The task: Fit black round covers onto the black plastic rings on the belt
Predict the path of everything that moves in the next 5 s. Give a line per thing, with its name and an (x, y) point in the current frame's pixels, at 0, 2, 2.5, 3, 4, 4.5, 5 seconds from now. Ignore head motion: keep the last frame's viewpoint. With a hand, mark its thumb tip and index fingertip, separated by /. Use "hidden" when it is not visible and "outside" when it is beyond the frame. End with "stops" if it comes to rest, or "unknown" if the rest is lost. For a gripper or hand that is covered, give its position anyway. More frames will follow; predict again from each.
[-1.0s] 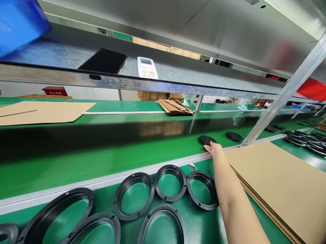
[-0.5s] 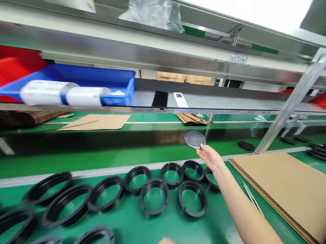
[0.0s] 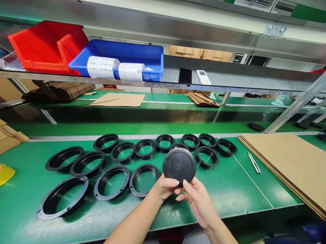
black round vent cover: (179, 167) (188, 176) (189, 172) (192, 173) stops
right hand: (186, 180)/(179, 180) (202, 171)/(204, 181) (202, 169)/(203, 174) (203, 163)/(200, 164) (205, 164)/(202, 165) (205, 164)/(201, 165) (202, 165)/(201, 163)

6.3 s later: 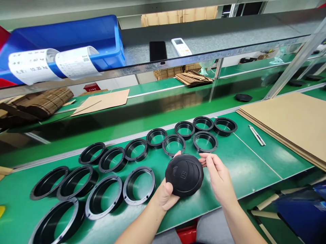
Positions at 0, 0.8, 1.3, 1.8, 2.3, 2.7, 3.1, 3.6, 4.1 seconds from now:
black round vent cover: (184, 175) (182, 176) (178, 171) (177, 169) (179, 168) (185, 169) (189, 175) stops
right hand: (209, 158)/(202, 156) (185, 193)/(179, 173) (188, 203)/(177, 190) (209, 178)/(202, 171) (207, 169)/(201, 160) (196, 174)/(195, 181) (205, 175)/(198, 168) (197, 177)/(188, 170) (208, 166)/(194, 165)

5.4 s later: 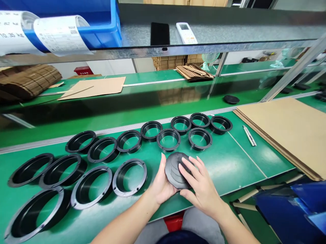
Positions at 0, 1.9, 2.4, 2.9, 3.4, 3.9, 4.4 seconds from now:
black round vent cover: (179, 170) (198, 146) stops
black round vent cover: (231, 100) (224, 97) (205, 90) (140, 172) (160, 190) (172, 180) (168, 172)
right hand: (180, 191)/(180, 165) (227, 95)/(227, 97) (209, 90)/(211, 93) (161, 196)/(156, 186) (184, 172)/(176, 164) (192, 167)/(180, 163) (189, 178)/(177, 165)

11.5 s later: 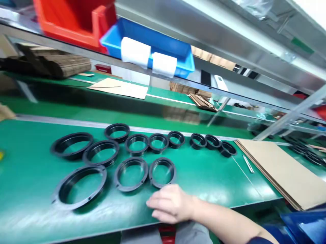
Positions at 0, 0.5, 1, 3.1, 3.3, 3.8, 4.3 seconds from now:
black plastic ring: (212, 142) (212, 142) (218, 155) (190, 154) stops
black plastic ring: (228, 149) (228, 149) (237, 157) (205, 150) stops
right hand: (157, 214)/(148, 205) (211, 146)/(208, 144) (228, 157)/(226, 158) (237, 183)/(234, 183) (235, 184)/(230, 182) stops

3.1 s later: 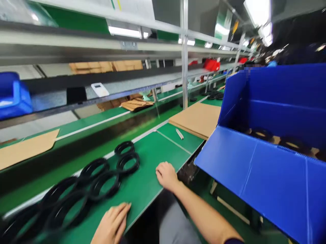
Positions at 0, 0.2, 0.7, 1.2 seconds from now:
left hand: (125, 216)/(134, 204) (130, 217)/(133, 206) stops

